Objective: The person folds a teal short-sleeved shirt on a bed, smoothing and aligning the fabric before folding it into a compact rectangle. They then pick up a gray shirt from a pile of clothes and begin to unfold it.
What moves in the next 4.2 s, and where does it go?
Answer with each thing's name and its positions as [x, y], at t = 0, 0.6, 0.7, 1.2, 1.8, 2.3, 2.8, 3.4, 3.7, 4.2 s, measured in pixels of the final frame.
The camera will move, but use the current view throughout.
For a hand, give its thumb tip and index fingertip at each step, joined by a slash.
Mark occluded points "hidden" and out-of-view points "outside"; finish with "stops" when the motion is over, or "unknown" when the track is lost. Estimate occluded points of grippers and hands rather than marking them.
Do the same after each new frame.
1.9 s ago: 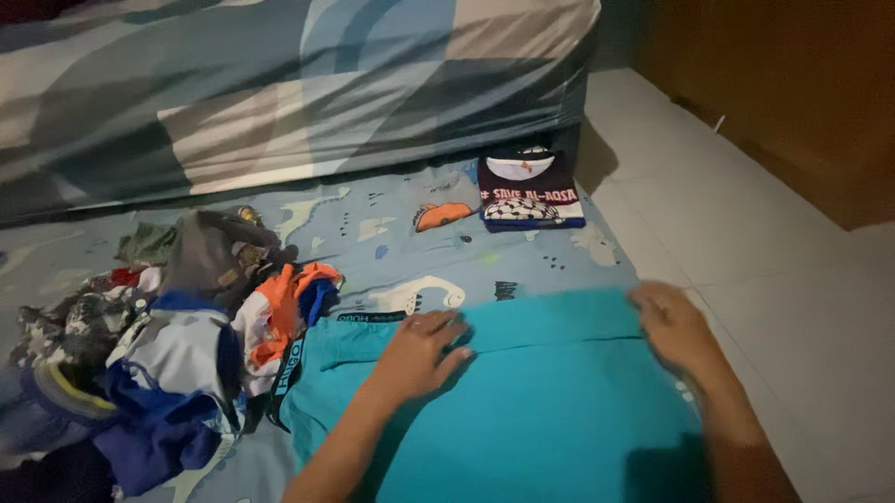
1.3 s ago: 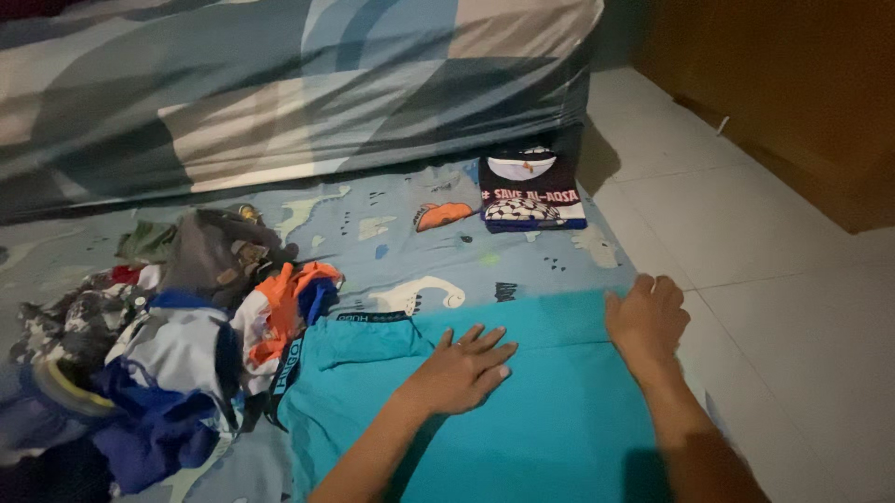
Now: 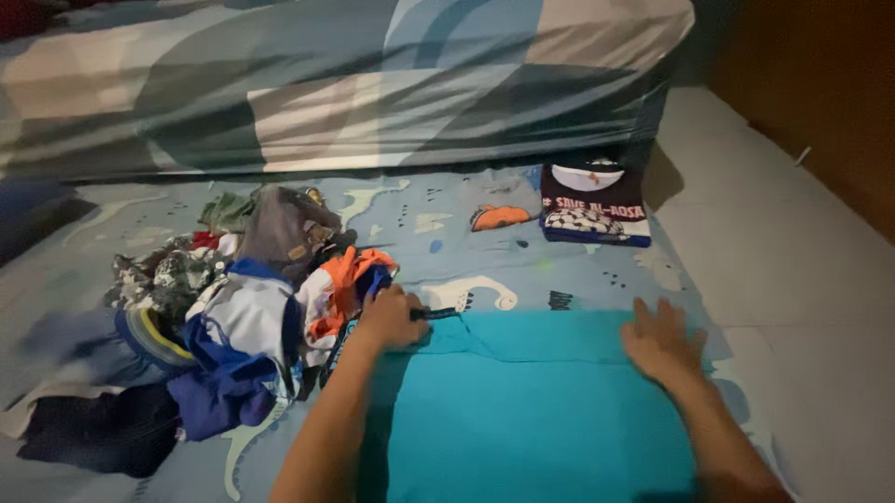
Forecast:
teal short-sleeved polo shirt: [529, 416] [538, 411] [537, 408] [527, 346] [522, 346] [523, 355] [523, 355] [523, 355] [528, 358] [524, 348]
left hand: [425, 327]/[417, 308] [399, 313]/[391, 308] [395, 312]/[393, 309] [388, 256]/[385, 252] [465, 312]/[467, 288] [447, 382]/[443, 338] [491, 462]/[489, 429] [418, 435]/[445, 422] [361, 451]/[391, 422] [359, 415]/[365, 410]
right hand: [628, 326]/[638, 301] [672, 313]/[680, 312] [674, 306]/[679, 309] [677, 261]/[685, 256] [576, 295]/[594, 270] [587, 366]/[613, 323] [642, 395]/[680, 366] [723, 460]/[717, 436] [725, 455]/[721, 434] [756, 414]/[740, 393]

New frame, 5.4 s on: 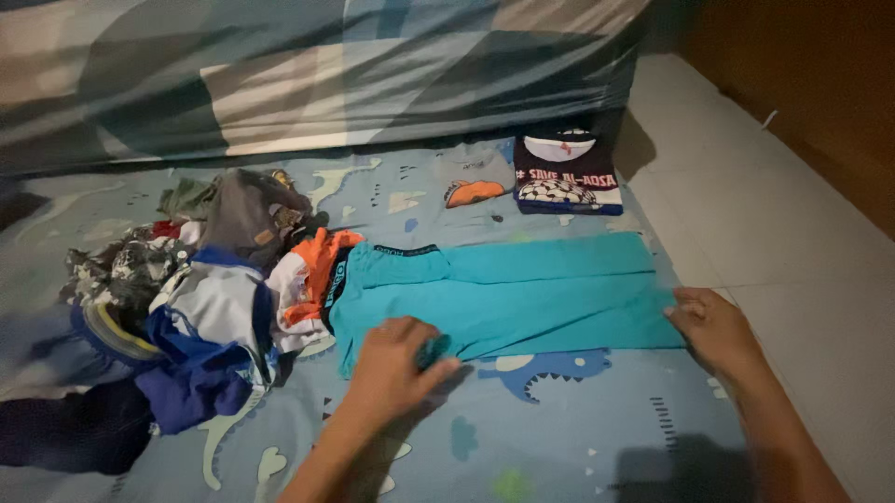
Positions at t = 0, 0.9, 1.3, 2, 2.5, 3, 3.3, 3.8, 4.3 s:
teal short-sleeved polo shirt: [501, 300] [499, 295] [501, 295] [504, 294] [499, 302] [499, 297] [497, 294] [488, 292] [485, 290]
left hand: [450, 362]/[434, 338] [444, 301]/[434, 295] [449, 298]/[437, 295] [382, 301]/[382, 290] [352, 374]/[340, 339] [342, 355]/[334, 323] [338, 351]/[324, 332] [332, 335]/[321, 347] [325, 333]/[323, 329]
right hand: [668, 312]/[682, 298] [664, 299]/[674, 302] [669, 286]/[679, 294] [561, 335]/[568, 295] [409, 347]/[402, 304] [390, 292]/[399, 284] [397, 276]/[405, 262] [389, 276]/[396, 257] [390, 269]/[402, 255]

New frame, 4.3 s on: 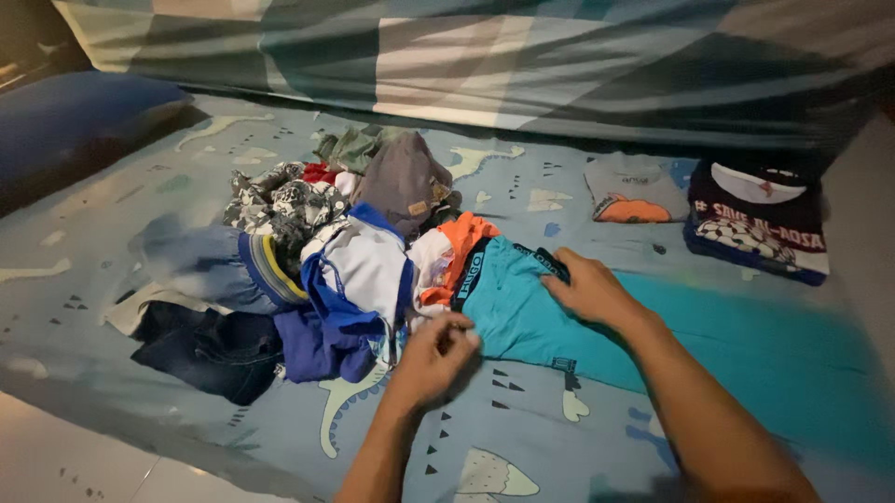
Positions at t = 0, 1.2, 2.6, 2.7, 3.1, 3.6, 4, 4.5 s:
teal short-sleeved polo shirt: [647, 335] [657, 340] [674, 348] stops
left hand: [474, 338]/[468, 331] [539, 360]/[532, 331] [497, 348]/[472, 346] [494, 347]/[473, 350] [486, 341]/[469, 347] [489, 333]/[483, 349] [479, 329]/[474, 347] [592, 329]/[587, 316]
right hand: [544, 282]/[557, 269] [579, 308]/[559, 275] [660, 360]/[665, 347] [653, 356]/[659, 342] [648, 352]/[658, 342] [665, 421]/[659, 398] [665, 428]/[668, 423] [775, 380]/[759, 352]

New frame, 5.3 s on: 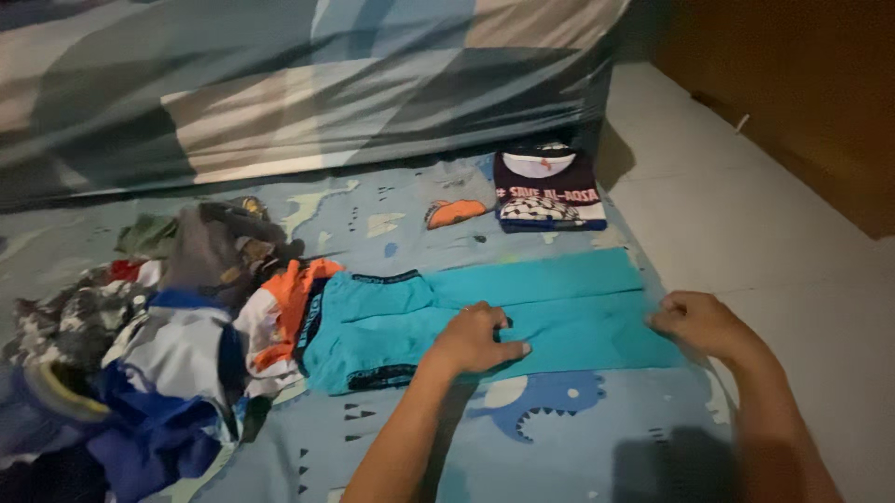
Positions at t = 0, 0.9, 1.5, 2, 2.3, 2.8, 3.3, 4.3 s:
left hand: [528, 352]/[506, 326] [492, 319]/[461, 315] [317, 302]/[318, 301] [336, 301]/[337, 296] [380, 316]/[376, 303] [385, 310]/[384, 305] [439, 293]/[413, 296] [392, 302]/[373, 285]
right hand: [645, 317]/[664, 324] [638, 313]/[661, 294] [612, 283]/[604, 273] [520, 310]/[512, 305] [546, 300]/[537, 292] [590, 291]/[587, 286] [627, 285]/[645, 285] [621, 290]/[642, 306]

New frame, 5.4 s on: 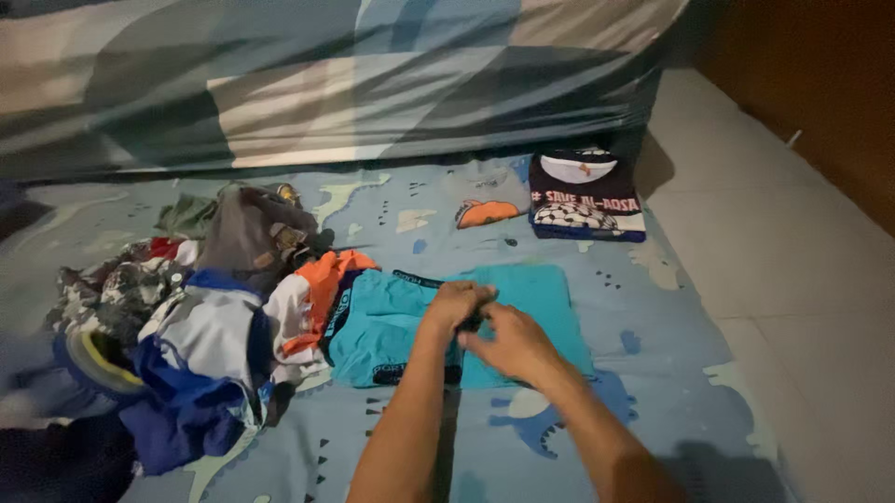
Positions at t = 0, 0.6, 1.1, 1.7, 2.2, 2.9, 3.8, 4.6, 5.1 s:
teal short-sleeved polo shirt: [461, 328] [456, 328] [456, 328] [452, 329] [452, 328] [459, 331] [539, 337] [482, 342] [476, 345]
left hand: [493, 289]/[484, 305] [476, 285]/[473, 296] [468, 284]/[462, 292] [518, 297]/[513, 287] [512, 313]/[493, 286] [546, 341]/[537, 336] [665, 350]/[643, 367] [433, 363]/[422, 379] [416, 353]/[405, 351]
right hand: [464, 348]/[481, 318] [475, 381]/[477, 374] [467, 384]/[465, 374] [521, 336]/[528, 300] [520, 300]/[537, 273] [550, 304]/[568, 295] [622, 265]/[625, 269] [439, 272]/[446, 258] [451, 281]/[456, 269]

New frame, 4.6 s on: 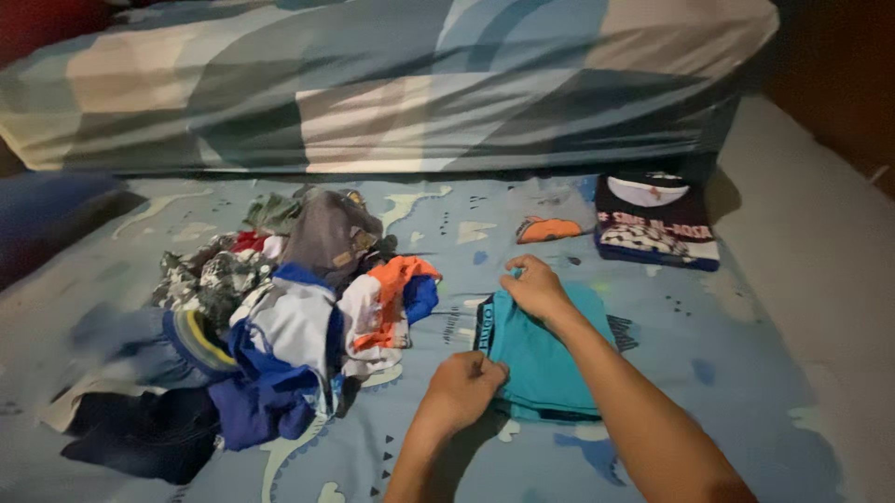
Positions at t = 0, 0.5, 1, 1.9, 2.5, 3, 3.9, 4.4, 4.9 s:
teal short-sleeved polo shirt: [548, 352] [542, 355] [555, 357] [554, 356] [585, 281] [550, 367] [558, 366] [557, 364] [549, 362]
left hand: [504, 368]/[490, 383] [486, 357]/[474, 354] [547, 345]/[523, 314] [546, 347]/[509, 321] [490, 251]/[547, 257] [492, 337]/[471, 315] [510, 299]/[503, 296] [517, 300]/[498, 298] [482, 317]/[472, 323]
right hand: [505, 280]/[511, 267] [516, 290]/[520, 279] [560, 347]/[579, 312] [584, 331]/[587, 340] [612, 310]/[580, 255] [596, 344]/[585, 316] [591, 304]/[598, 287] [580, 303]/[587, 316] [618, 325]/[626, 331]

